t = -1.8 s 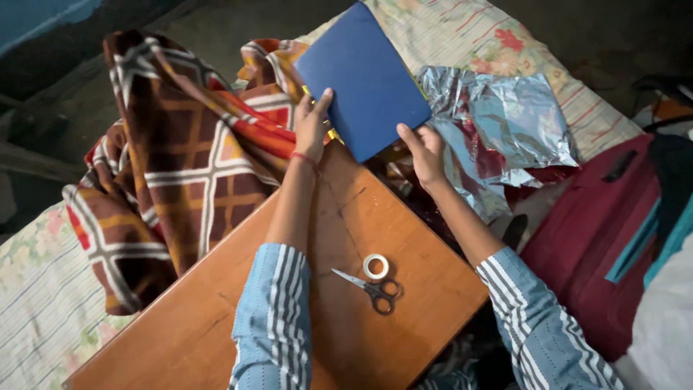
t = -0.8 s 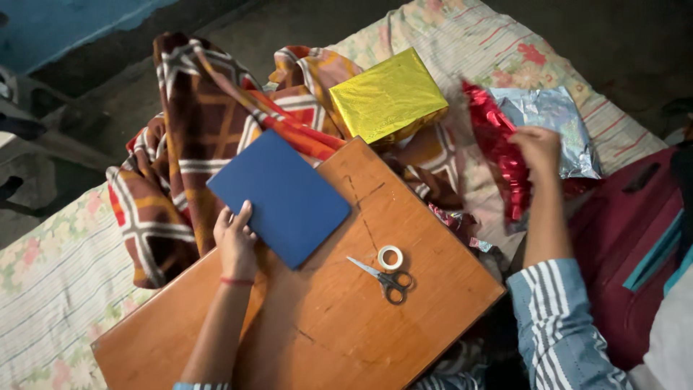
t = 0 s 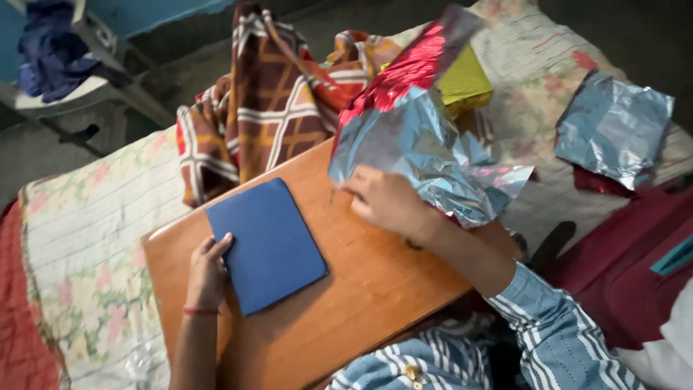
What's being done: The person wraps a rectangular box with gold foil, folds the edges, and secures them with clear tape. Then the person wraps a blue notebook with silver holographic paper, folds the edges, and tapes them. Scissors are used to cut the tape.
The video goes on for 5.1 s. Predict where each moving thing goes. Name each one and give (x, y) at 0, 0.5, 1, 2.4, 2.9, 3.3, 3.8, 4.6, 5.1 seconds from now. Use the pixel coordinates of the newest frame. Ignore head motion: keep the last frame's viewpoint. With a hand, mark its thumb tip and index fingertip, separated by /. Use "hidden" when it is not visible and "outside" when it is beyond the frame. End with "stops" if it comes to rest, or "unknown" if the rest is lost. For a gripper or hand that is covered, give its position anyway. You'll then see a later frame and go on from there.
blue notebook: (266, 246) (227, 258) (217, 257) (224, 299) (265, 303) stops
large silver and red foil sheet: (417, 135) (322, 217) (309, 234) (337, 152) stops
smaller silver holographic sheet: (614, 130) (614, 130) (614, 130) (593, 123) (535, 64) (367, 188) (298, 221) (251, 253) (246, 244)
left hand: (229, 237)/(233, 236) (182, 237)/(189, 244) (167, 232)/(175, 247) (186, 265)/(183, 266) (223, 222)/(210, 204) (269, 204)/(237, 180) (208, 226)/(211, 222) (157, 271)/(155, 245) (153, 274)/(150, 252)
right hand: (353, 200)/(340, 189) (336, 286)/(327, 274) (345, 295)/(330, 285) (513, 148)/(535, 130) (492, 68)/(489, 55) (307, 248)/(293, 236) (385, 168)/(380, 156) (371, 165)/(368, 133) (362, 155)/(364, 151)

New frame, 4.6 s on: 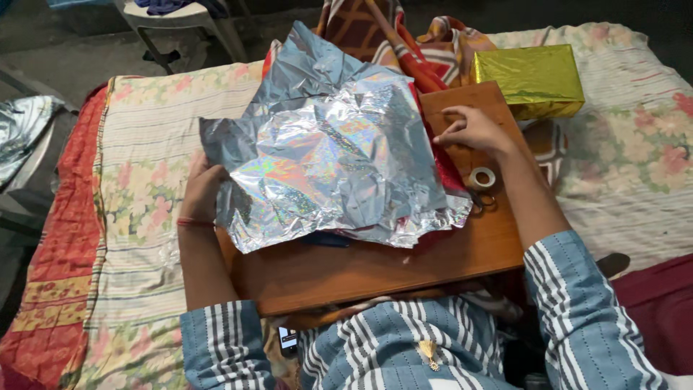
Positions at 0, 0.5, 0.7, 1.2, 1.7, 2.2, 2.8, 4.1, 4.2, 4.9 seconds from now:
blue notebook: (325, 239) (325, 239) (325, 239) (325, 239) (325, 239) (325, 239) (325, 239) (366, 230) (362, 231) (466, 221)
large silver and red foil sheet: (314, 70) (314, 70) (318, 71) (408, 185) (485, 109) (624, 109) (595, 149) (483, 192) stops
smaller silver holographic sheet: (325, 168) (315, 167) (315, 164) (304, 161) (292, 160) (303, 156) (343, 146) (345, 148) (341, 149) (350, 159)
left hand: (227, 170)/(232, 149) (218, 176)/(221, 157) (218, 177)/(220, 158) (203, 174)/(206, 159) (196, 180)/(200, 150) (210, 180)/(213, 165) (244, 160)/(233, 132) (255, 146)/(234, 117) (254, 147)/(232, 117) (259, 178)/(253, 129)
right hand: (439, 138)/(442, 112) (432, 129)/(432, 128) (417, 140)/(425, 126) (437, 132)/(438, 123) (571, 107)/(575, 100) (648, 154)/(652, 153) (646, 81)/(637, 66) (381, 292)/(364, 261) (381, 290)/(362, 265) (546, 204)/(545, 196)

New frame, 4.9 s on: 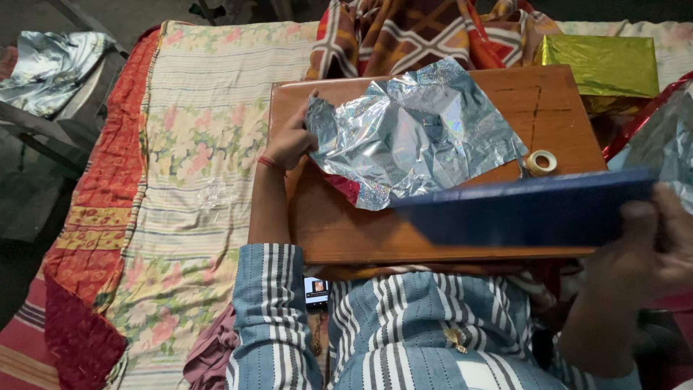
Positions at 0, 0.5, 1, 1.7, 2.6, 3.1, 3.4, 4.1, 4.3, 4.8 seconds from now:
blue notebook: (531, 211) (409, 127) (407, 120) (423, 137) (416, 137) (426, 159) (425, 157) (432, 152) stops
smaller silver holographic sheet: (417, 132) (359, 140) (359, 121) (364, 147) (359, 153) (370, 160) stops
left hand: (314, 142)/(314, 93) (302, 140)/(285, 88) (357, 155)/(346, 129) (363, 214)/(362, 181) (342, 228)/(343, 191) (322, 220)/(296, 158) (384, 213)/(363, 168) stops
right hand: (639, 201)/(637, 192) (406, 169)/(400, 159) (411, 170)/(403, 147) (430, 183)/(422, 168) (441, 182)/(438, 157) (452, 222)/(451, 198) (454, 220)/(448, 195) (458, 212)/(459, 191) stops

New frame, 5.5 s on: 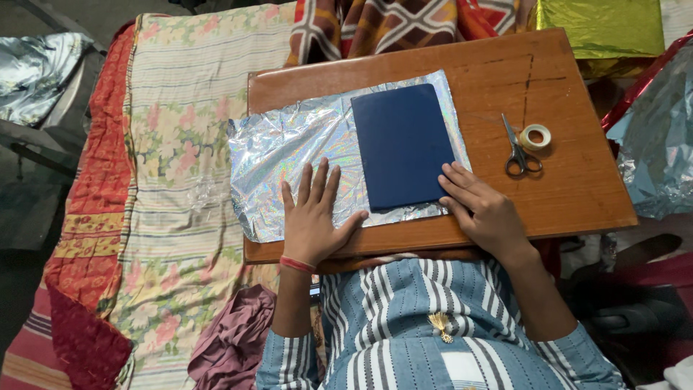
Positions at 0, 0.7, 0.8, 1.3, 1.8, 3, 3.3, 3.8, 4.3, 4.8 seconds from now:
roll of clear tape: (534, 136) (534, 136) (538, 139) (514, 143) (495, 153) (465, 163) (463, 162) (460, 168) stops
left hand: (365, 214)/(335, 166) (371, 211)/(346, 163) (386, 217)/(368, 163) (468, 158)/(467, 127) (461, 161)/(462, 138) (461, 164)/(469, 145) (456, 160)/(462, 137) (460, 166)/(452, 161) (459, 164)/(448, 163) (459, 163)/(444, 164)
right hand: (442, 201)/(439, 180) (524, 156)/(528, 139) (532, 152)/(547, 121) (504, 156)/(543, 107) (487, 165)/(515, 124) (464, 180)/(477, 165) (457, 185)/(477, 166) (457, 188)/(475, 172) (458, 186)/(474, 169) (460, 185)/(470, 177)

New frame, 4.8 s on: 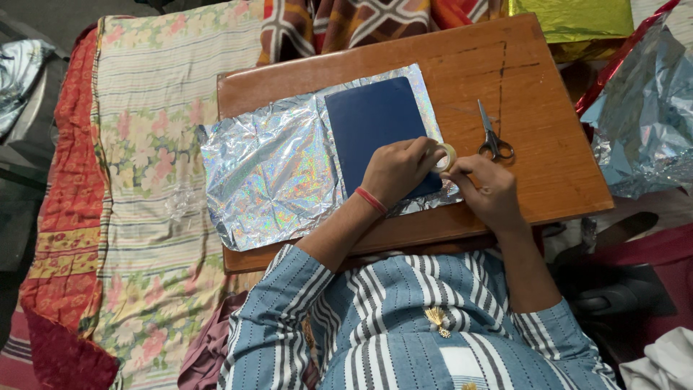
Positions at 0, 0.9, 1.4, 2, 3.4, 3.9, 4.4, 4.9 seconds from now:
roll of clear tape: (443, 157) (443, 158) (444, 157) (444, 157) (448, 157) (448, 156) (449, 160) (457, 159)
left hand: (442, 153)/(427, 155) (442, 154)/(427, 156) (442, 154)/(426, 156) (443, 155)/(430, 154) (444, 157)/(433, 154) (444, 157)/(433, 153) (441, 163)/(441, 154) (451, 159)/(447, 144)
right hand: (445, 174)/(454, 166) (444, 175)/(458, 157) (445, 174)/(461, 154) (446, 174)/(460, 154) (451, 173)/(466, 156) (451, 174)/(461, 165) (451, 175)/(467, 157) (450, 180)/(472, 152)

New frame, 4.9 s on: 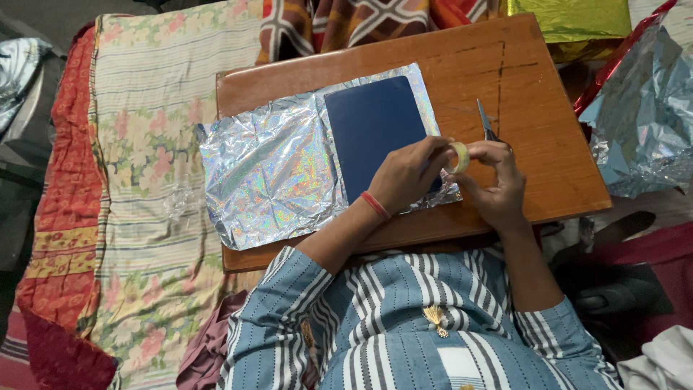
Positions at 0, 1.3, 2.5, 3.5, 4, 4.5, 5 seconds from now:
roll of clear tape: (457, 157) (456, 148) (464, 147) (459, 148) (466, 145) (461, 150) (458, 149)
left hand: (451, 157)/(447, 142) (443, 155)/(437, 147) (452, 160)/(446, 151) (467, 170)/(447, 154) (454, 154)/(452, 151) (445, 156)/(440, 151) (443, 158)/(439, 150)
right hand: (449, 178)/(472, 150) (451, 166)/(455, 154) (458, 162)/(461, 152) (456, 164)/(462, 154) (461, 164)/(466, 155) (456, 168)/(460, 158) (453, 165)/(458, 155)

